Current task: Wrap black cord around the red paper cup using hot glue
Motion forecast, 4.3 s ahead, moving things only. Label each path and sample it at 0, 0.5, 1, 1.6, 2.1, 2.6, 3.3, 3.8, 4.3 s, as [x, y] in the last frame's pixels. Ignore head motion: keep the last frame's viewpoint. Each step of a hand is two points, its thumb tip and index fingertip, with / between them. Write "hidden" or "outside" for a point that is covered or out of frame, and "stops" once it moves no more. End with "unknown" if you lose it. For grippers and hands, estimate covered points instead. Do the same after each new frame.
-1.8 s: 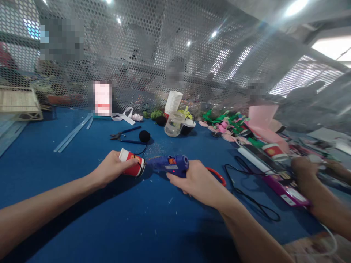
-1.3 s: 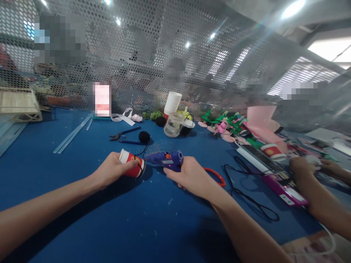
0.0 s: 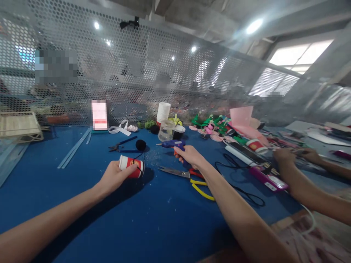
blue hot glue gun: [173, 145] [179, 154] stops
ball of black cord: [141, 145] [141, 145] [138, 145] [134, 145] [134, 145] [134, 144] [133, 145] stops
left hand: [139, 166]/[136, 171] [139, 168]/[137, 174] [140, 166]/[136, 171] [140, 168]/[138, 171] [142, 168]/[137, 174] [141, 172]/[138, 174] [139, 164]/[137, 167] [133, 158]/[131, 162] [134, 159]/[132, 164]
right hand: [174, 148]/[177, 155] [141, 156]/[146, 166] [147, 149]/[146, 152] [147, 149]/[147, 153] [147, 150]/[147, 154] [145, 154]/[146, 158] [145, 157]/[144, 162] [140, 165]/[140, 167] [141, 167]/[141, 169]

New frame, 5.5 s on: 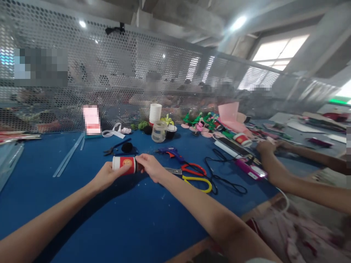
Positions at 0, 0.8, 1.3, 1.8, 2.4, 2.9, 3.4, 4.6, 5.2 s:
red and white paper cup: [125, 165] [126, 169] [126, 176] stops
blue hot glue gun: [172, 153] [172, 153] [172, 153] [169, 153] [158, 160] [157, 172] [155, 173] [156, 177] [157, 172]
left hand: [131, 166]/[131, 170] [131, 173]/[130, 178] [133, 167]/[127, 177] [131, 165]/[126, 173] [130, 168]/[122, 179] [131, 167]/[124, 177] [130, 167]/[123, 178] [130, 167]/[126, 177] [130, 167]/[123, 179]
right hand: [135, 156]/[137, 163] [134, 155]/[125, 162] [135, 158]/[133, 162] [171, 156]/[172, 153] [156, 169]/[156, 173] [156, 178]/[163, 182] [158, 177]/[160, 182] [160, 181]/[159, 184] [159, 177]/[161, 181]

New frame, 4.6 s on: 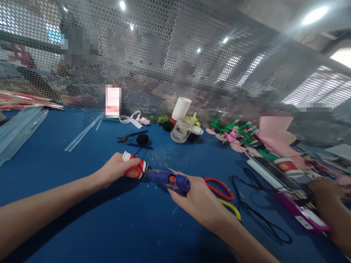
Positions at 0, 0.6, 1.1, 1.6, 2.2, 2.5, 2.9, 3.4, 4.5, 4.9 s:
blue hot glue gun: [171, 180] [173, 175] [174, 173] [172, 170] [173, 175] [173, 177] [173, 177] [171, 182] [173, 170] [172, 168]
left hand: [142, 160]/[135, 169] [143, 160]/[131, 171] [143, 161]/[129, 172] [142, 162]/[132, 174] [143, 162]/[126, 171] [143, 162]/[129, 172] [143, 161]/[131, 172] [143, 160]/[131, 171] [142, 167]/[136, 176] [143, 166]/[134, 178]
right hand: [174, 187]/[172, 190] [174, 182]/[176, 188] [174, 180]/[179, 188] [173, 177]/[176, 184] [176, 181]/[176, 188] [176, 184]/[179, 192] [176, 184]/[178, 191] [175, 189]/[173, 192] [173, 178]/[178, 185] [172, 177]/[177, 184]

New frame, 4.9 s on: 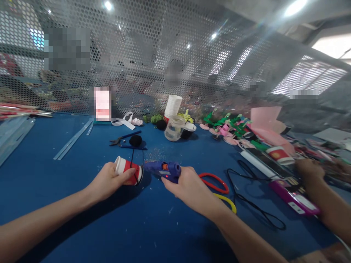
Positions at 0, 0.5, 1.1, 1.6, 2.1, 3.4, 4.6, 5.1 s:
blue hot glue gun: [164, 169] [166, 172] [166, 177] [164, 181] [178, 148] [182, 158] stops
left hand: [136, 169]/[128, 182] [136, 170]/[129, 182] [135, 167]/[126, 179] [136, 166]/[126, 178] [136, 168]/[131, 178] [137, 166]/[132, 176] [133, 172]/[132, 179] [134, 163]/[131, 172]
right hand: [166, 178]/[172, 184] [167, 179]/[174, 185] [170, 186]/[175, 192] [168, 189]/[173, 194] [178, 151]/[179, 159] [144, 146]/[146, 150] [139, 154]/[141, 158] [139, 154]/[141, 160]

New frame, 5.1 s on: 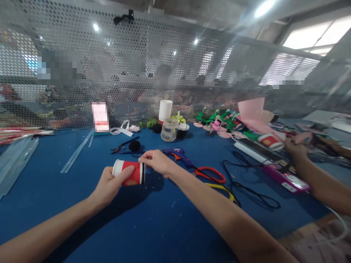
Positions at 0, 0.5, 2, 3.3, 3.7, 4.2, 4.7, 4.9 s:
red and white paper cup: [129, 172] [127, 167] [137, 187] [138, 192] [139, 195] [137, 181] [131, 182] [133, 182]
blue hot glue gun: [178, 154] [178, 154] [178, 154] [178, 154] [175, 154] [173, 154] [186, 138] [174, 152]
ball of black cord: [134, 146] [133, 147] [137, 146] [141, 141] [139, 143] [136, 145] stops
left hand: [135, 166]/[133, 174] [134, 163]/[134, 172] [144, 178]/[143, 186] [145, 179]/[146, 184] [146, 180]/[146, 192] [144, 168]/[144, 180] [136, 169]/[137, 180] [139, 170]/[138, 182]
right hand: [139, 158]/[142, 163] [139, 159]/[142, 169] [147, 156]/[141, 160] [123, 149]/[123, 159] [136, 126]/[138, 132] [175, 157]/[177, 157] [186, 146]/[186, 143] [175, 160]/[172, 161]

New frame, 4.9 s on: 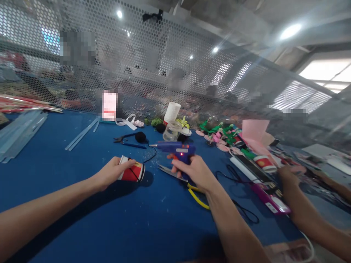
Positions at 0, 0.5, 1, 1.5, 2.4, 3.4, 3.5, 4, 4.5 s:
blue hot glue gun: [177, 150] [162, 174] [162, 175] [161, 178] [163, 176] stops
right hand: [173, 159]/[170, 160] [160, 182]/[162, 184] [162, 182]/[163, 185] [165, 184]/[163, 186] [165, 181]/[166, 186] stops

